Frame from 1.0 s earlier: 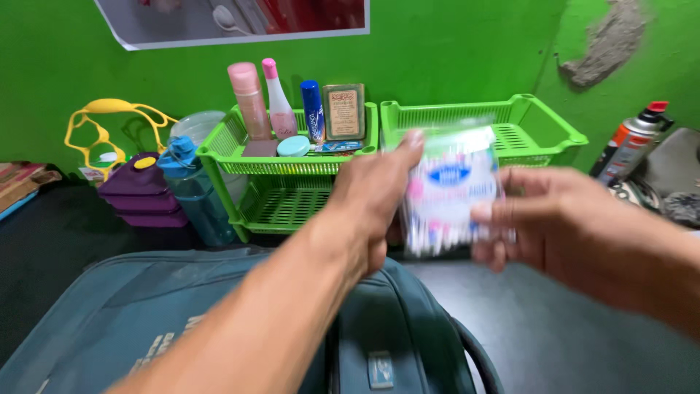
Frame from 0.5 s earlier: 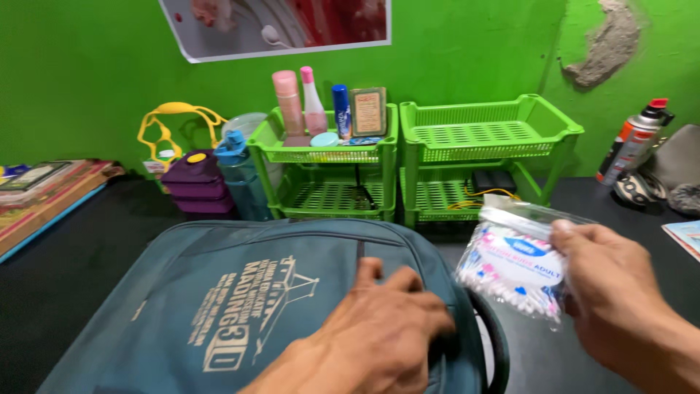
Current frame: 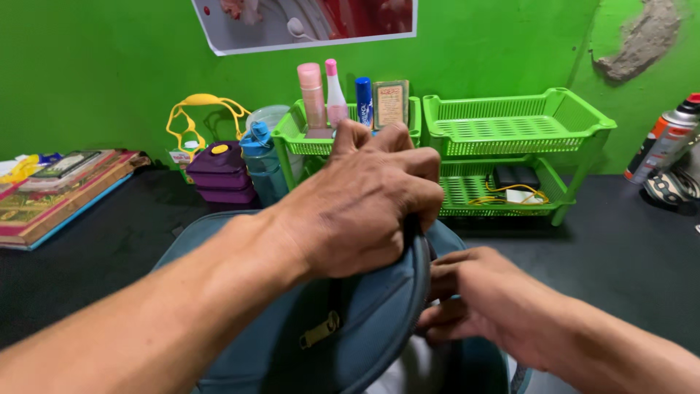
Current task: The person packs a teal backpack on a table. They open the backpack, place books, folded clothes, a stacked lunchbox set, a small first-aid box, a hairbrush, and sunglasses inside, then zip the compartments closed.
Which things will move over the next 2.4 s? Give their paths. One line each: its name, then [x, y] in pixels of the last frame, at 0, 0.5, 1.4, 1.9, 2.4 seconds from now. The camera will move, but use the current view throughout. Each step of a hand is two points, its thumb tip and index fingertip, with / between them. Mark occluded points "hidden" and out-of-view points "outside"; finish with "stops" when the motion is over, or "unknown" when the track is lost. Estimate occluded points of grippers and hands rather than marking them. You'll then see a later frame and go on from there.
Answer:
teal backpack: [312, 312] [306, 283] [322, 264] stops
rimless tinted sunglasses: [383, 186] [383, 186] [376, 185] [516, 241] [578, 256]
left hand: [379, 240]/[401, 235] [420, 229]/[429, 222] [360, 156]/[357, 159] [452, 196]/[446, 200] [513, 216]/[510, 231]
right hand: [436, 259]/[420, 277] [468, 232]/[463, 237] [447, 175]/[441, 181] [633, 223]/[616, 200] [690, 245]/[663, 228]

